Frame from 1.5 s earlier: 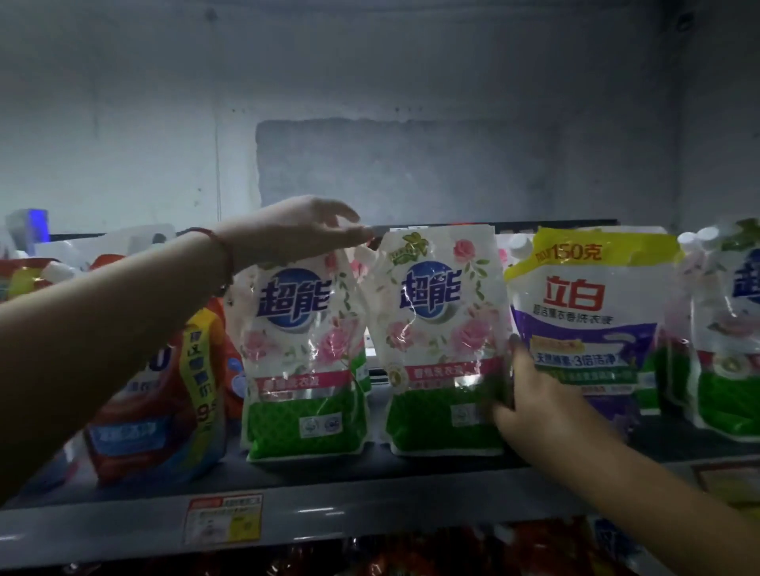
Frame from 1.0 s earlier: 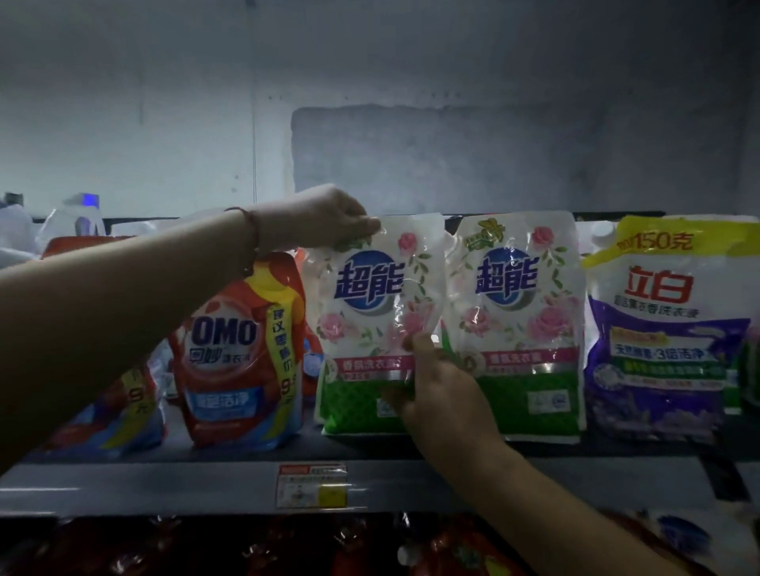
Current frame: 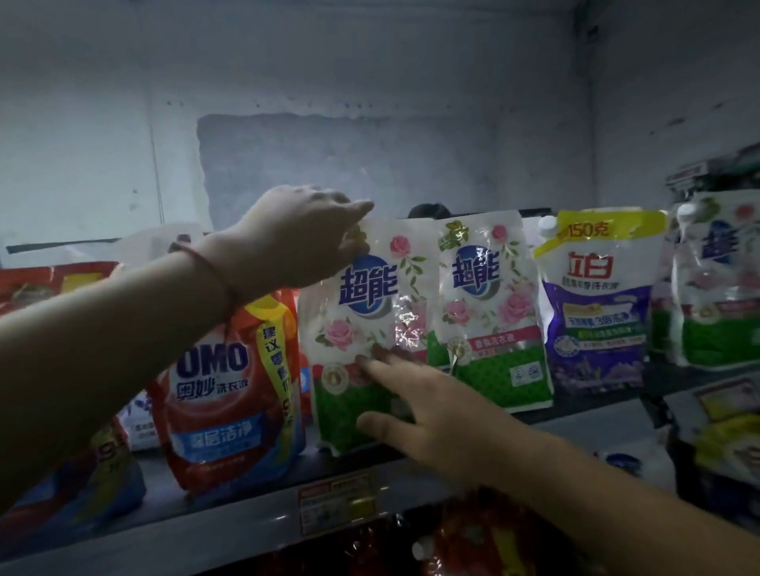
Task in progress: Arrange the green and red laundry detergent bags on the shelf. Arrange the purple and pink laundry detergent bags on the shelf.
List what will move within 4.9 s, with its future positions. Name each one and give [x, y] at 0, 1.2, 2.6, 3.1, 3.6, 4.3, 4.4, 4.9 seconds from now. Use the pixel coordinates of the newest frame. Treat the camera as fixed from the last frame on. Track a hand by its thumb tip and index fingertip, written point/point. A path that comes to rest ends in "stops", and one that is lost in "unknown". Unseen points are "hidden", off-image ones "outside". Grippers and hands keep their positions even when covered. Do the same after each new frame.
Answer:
green and white floral detergent bag: [368, 333] [521, 390] stops
purple and white detergent bag with yellow top: [597, 299] [582, 299] outside outside outside outside outside outside
left hand: [372, 241]/[372, 203] [630, 356]/[595, 306] outside outside outside outside outside outside
right hand: [356, 414]/[357, 340] [639, 293]/[647, 294] outside unknown

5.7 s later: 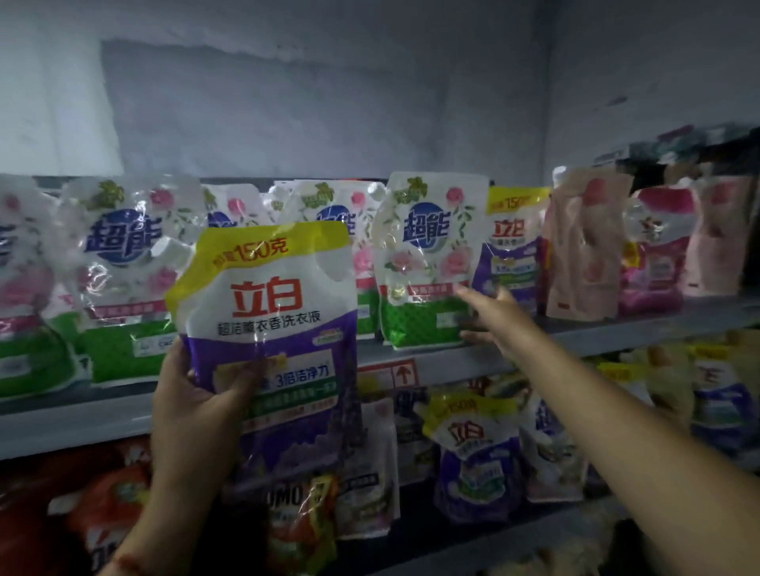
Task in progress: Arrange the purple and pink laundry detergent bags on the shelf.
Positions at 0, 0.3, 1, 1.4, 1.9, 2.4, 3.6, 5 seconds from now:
green and white floral detergent bag: [427, 261] [422, 258] [265, 266] [297, 248] [250, 270] [250, 270] [250, 270] [272, 270]
purple and white detergent bag with yellow top: [273, 356] [211, 366] [103, 381] [219, 349] [401, 290] [505, 241] [537, 250] [513, 253]
left hand: [269, 365]/[236, 326] [208, 375]/[170, 345] [90, 382]/[23, 358] [205, 348]/[172, 321] [337, 258]/[365, 272] [473, 233]/[476, 240] [543, 296]/[515, 231] [303, 315]/[242, 249]
right hand: [453, 285]/[482, 278] [433, 285]/[436, 291] [280, 305]/[282, 300] [314, 277]/[314, 289] [453, 235]/[438, 244] [541, 195]/[535, 204] [558, 298]/[552, 235] [307, 288]/[309, 287]

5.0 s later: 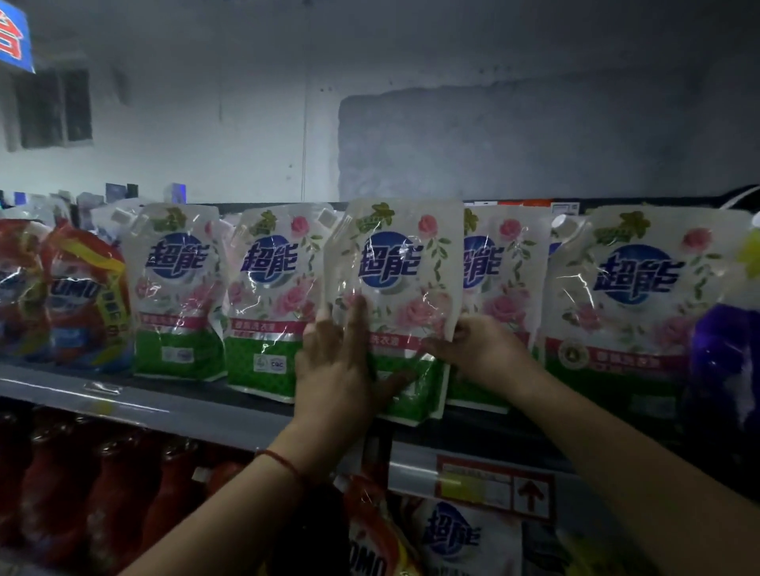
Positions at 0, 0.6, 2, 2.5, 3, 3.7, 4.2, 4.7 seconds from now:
left hand: [411, 371]/[353, 286] [414, 366]/[387, 276] outside outside unknown
right hand: [419, 340]/[422, 339] [449, 346]/[460, 314] outside unknown

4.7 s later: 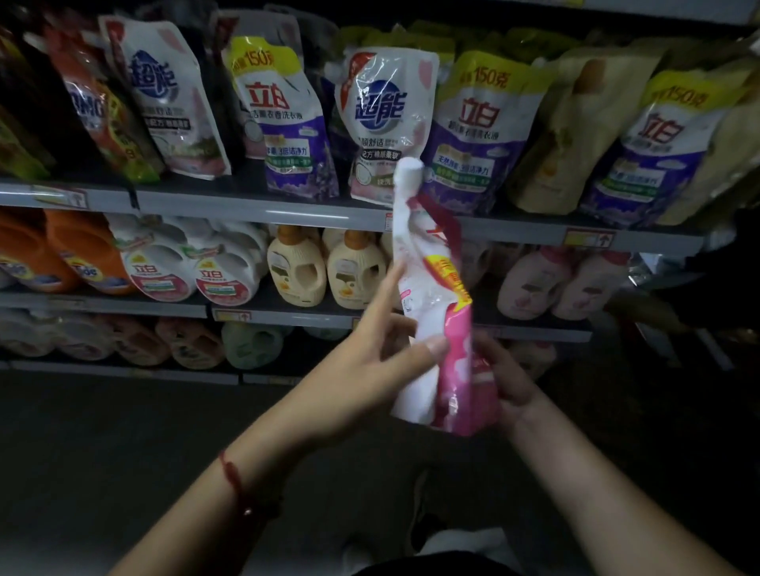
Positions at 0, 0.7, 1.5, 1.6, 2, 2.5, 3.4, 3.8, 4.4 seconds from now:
bright pink detergent bag: [439, 315] [349, 298] outside outside outside outside outside outside outside
left hand: [447, 338]/[405, 249] [332, 282]/[365, 289] outside outside outside outside outside outside outside
right hand: [443, 326]/[400, 337] [367, 320]/[373, 247] outside outside outside outside outside outside outside

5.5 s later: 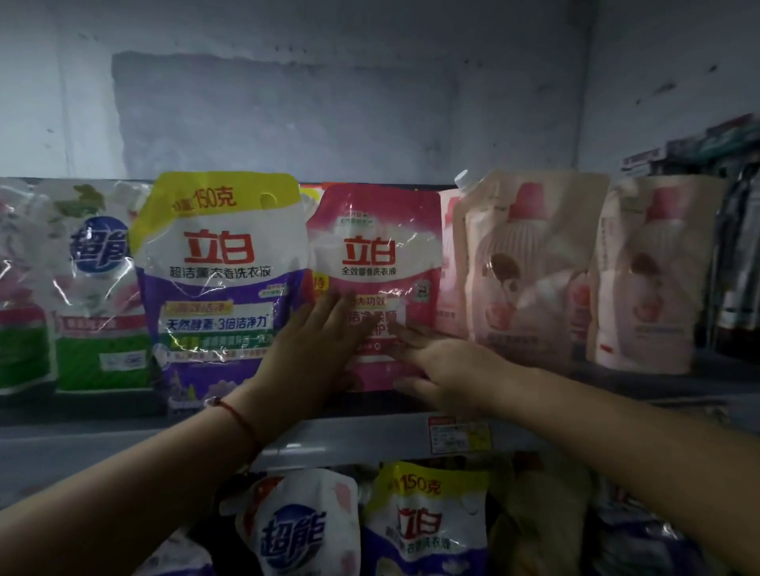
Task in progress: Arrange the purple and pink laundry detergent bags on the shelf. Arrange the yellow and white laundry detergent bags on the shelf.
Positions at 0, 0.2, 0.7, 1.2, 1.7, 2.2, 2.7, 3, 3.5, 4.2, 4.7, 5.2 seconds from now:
pale peach detergent bag: [526, 271] [526, 271] [523, 279] [516, 272] [507, 273] [510, 321] stops
pale peach detergent bag: [651, 273] [651, 273] [651, 273] [651, 273] [651, 273] [653, 272] [616, 270] [634, 269] [618, 308] stops
purple and white detergent bag with yellow top: [636, 498] [636, 498] [636, 498] [636, 498] [636, 498] [636, 498] [636, 498] [636, 498] [636, 498] [636, 498] [655, 527] outside
left hand: [346, 391]/[364, 316] [365, 368]/[380, 299] [509, 366]/[509, 292] [527, 360]/[521, 277] [547, 357]/[536, 290] [662, 344]/[648, 270] [642, 349]/[630, 285] [718, 359]/[672, 314] [758, 562]/[697, 483] outside outside outside
right hand: [390, 380]/[376, 337] [386, 387]/[376, 340] [536, 382]/[514, 332] [561, 368]/[529, 328] [657, 381]/[619, 320] [692, 364]/[661, 311] [675, 353]/[642, 310] [720, 351]/[689, 304] outside outside [722, 571]/outside outside

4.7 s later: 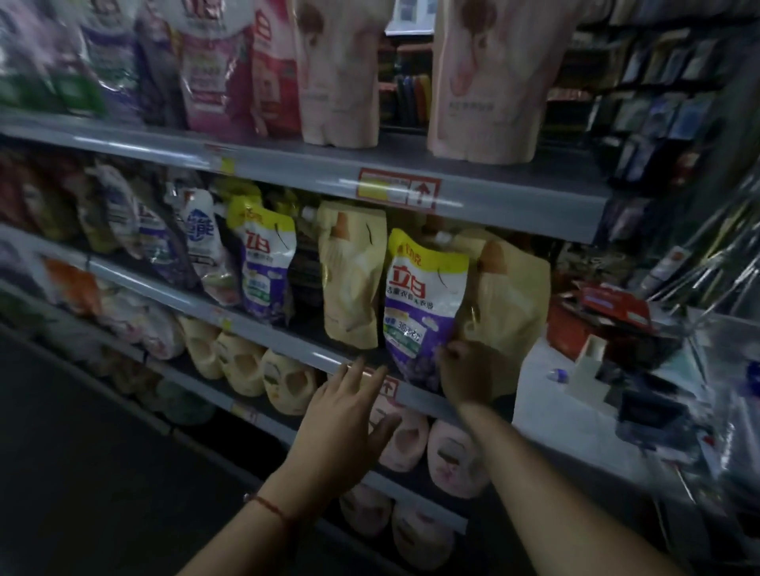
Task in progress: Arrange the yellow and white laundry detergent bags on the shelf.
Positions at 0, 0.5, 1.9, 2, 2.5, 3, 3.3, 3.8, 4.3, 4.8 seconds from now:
purple and white detergent bag with yellow top: [422, 309] [415, 363] [318, 508] [303, 507] [229, 523] [231, 465] [234, 436] [230, 412] [220, 416] [225, 410]
pale yellow detergent bag: [351, 276] [351, 276] [351, 276] [351, 276] [351, 276] [351, 276] [351, 276] [354, 274] [364, 278] [432, 301]
left hand: [401, 413]/[387, 356] [377, 406]/[394, 420] [327, 509]/[304, 481] [295, 526]/[278, 505] [203, 468]/[250, 484] [178, 427]/[192, 428] [190, 392]/[201, 398] [198, 372]/[208, 376] [188, 372]/[199, 378] [184, 366]/[196, 370]
right hand: [440, 347]/[437, 363] [432, 345]/[427, 360] [336, 514]/[319, 523] [324, 508]/[312, 496] [222, 519]/[199, 451] [258, 478]/[254, 465] [269, 433]/[263, 441] [347, 314]/[353, 312] [379, 277]/[378, 280] [453, 311]/[455, 310]

